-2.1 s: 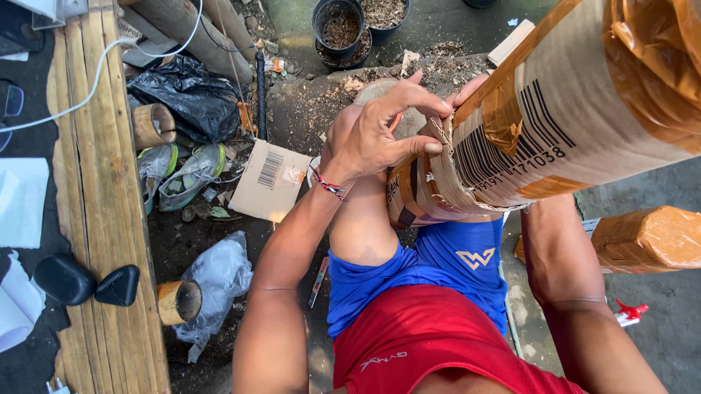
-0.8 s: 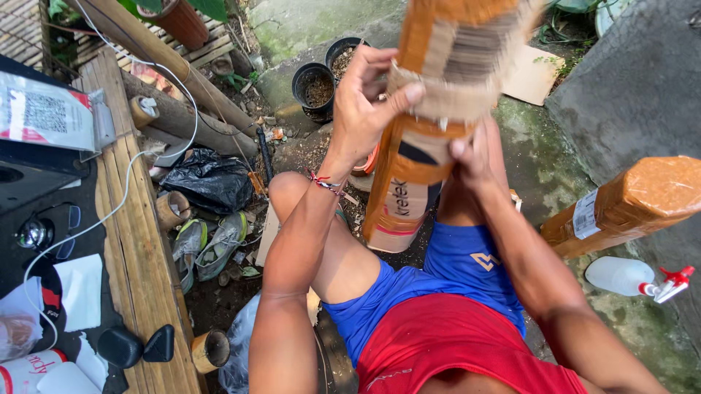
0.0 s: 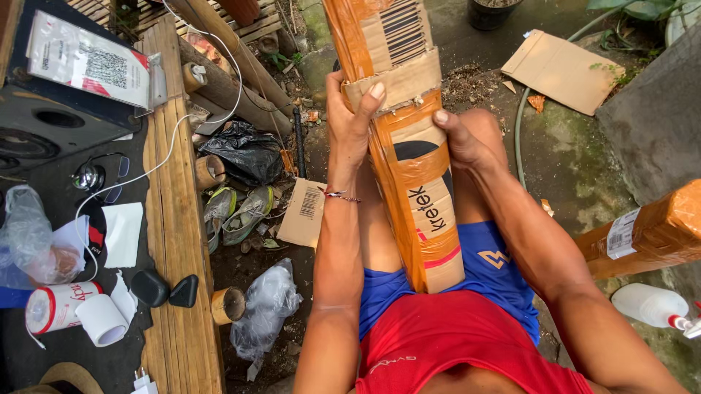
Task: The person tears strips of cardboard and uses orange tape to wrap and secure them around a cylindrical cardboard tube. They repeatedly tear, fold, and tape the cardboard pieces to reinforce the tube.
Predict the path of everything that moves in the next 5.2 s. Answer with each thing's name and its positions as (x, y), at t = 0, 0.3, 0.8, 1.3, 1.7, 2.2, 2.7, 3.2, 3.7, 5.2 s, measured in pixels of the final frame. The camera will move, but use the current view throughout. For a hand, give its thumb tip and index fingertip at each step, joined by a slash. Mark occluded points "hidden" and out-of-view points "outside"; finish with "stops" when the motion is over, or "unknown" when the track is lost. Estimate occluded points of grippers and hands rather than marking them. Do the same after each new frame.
long cardboard tube with orange tape and kretek print: (399, 109) (414, 104) (400, 113) (403, 119) (406, 116) (414, 113) (419, 110) (409, 115) (389, 133) (460, 130)
torn brown cardboard strip: (399, 81) (413, 82) (400, 84) (401, 84) (403, 79) (412, 74) (417, 74) (403, 76) (376, 98) (467, 94)
left hand: (379, 90)/(359, 69) (394, 87)/(363, 55) (383, 98)/(362, 105) (388, 97)/(358, 78) (383, 86)/(360, 78) (392, 81)/(377, 84) (384, 80)/(379, 85) (375, 82)/(370, 80) (354, 100)/(350, 85) (442, 93)/(402, 76)
right hand: (442, 106)/(400, 106) (421, 76)/(444, 8) (391, 82)/(423, 8) (392, 78)/(417, 27) (395, 75)/(421, 24) (402, 69)/(428, 29) (407, 72)/(437, 27) (412, 76)/(429, 36) (385, 105)/(398, 70) (458, 106)/(481, 73)

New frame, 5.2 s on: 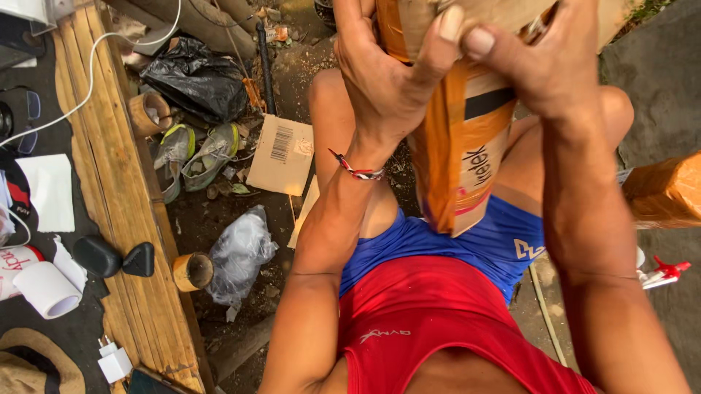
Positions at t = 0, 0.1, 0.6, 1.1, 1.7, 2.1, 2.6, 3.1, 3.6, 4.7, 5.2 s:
long cardboard tube with orange tape and kretek print: (466, 71) (489, 73) (493, 153) (497, 165) (489, 169) (481, 160) (480, 157) (482, 157) (477, 158) (504, 165) (505, 160)
torn brown cardboard strip: (482, 20) (491, 17) (493, 129) (498, 161) (481, 167) (470, 163) (465, 166) (474, 157) (481, 150) (507, 166) (506, 164)
left hand: (451, 16)/outside (471, 16)/outside (471, 140)/(436, 116) (479, 166)/(452, 145) (445, 170)/(425, 131) (466, 171)/(422, 124) (475, 172)/(419, 131) (452, 161)/(427, 121) (448, 159)/(418, 124) (475, 170)/(454, 130) (470, 166)/(465, 130)
right hand: (468, 37)/outside (492, 29)/(503, 15) (484, 145)/(521, 75) (473, 184)/(553, 123) (455, 191)/(502, 137) (483, 179)/(493, 141) (483, 177)/(486, 146) (463, 178)/(481, 140) (461, 188)/(468, 162) (477, 191)/(484, 182) (465, 191)/(486, 179)

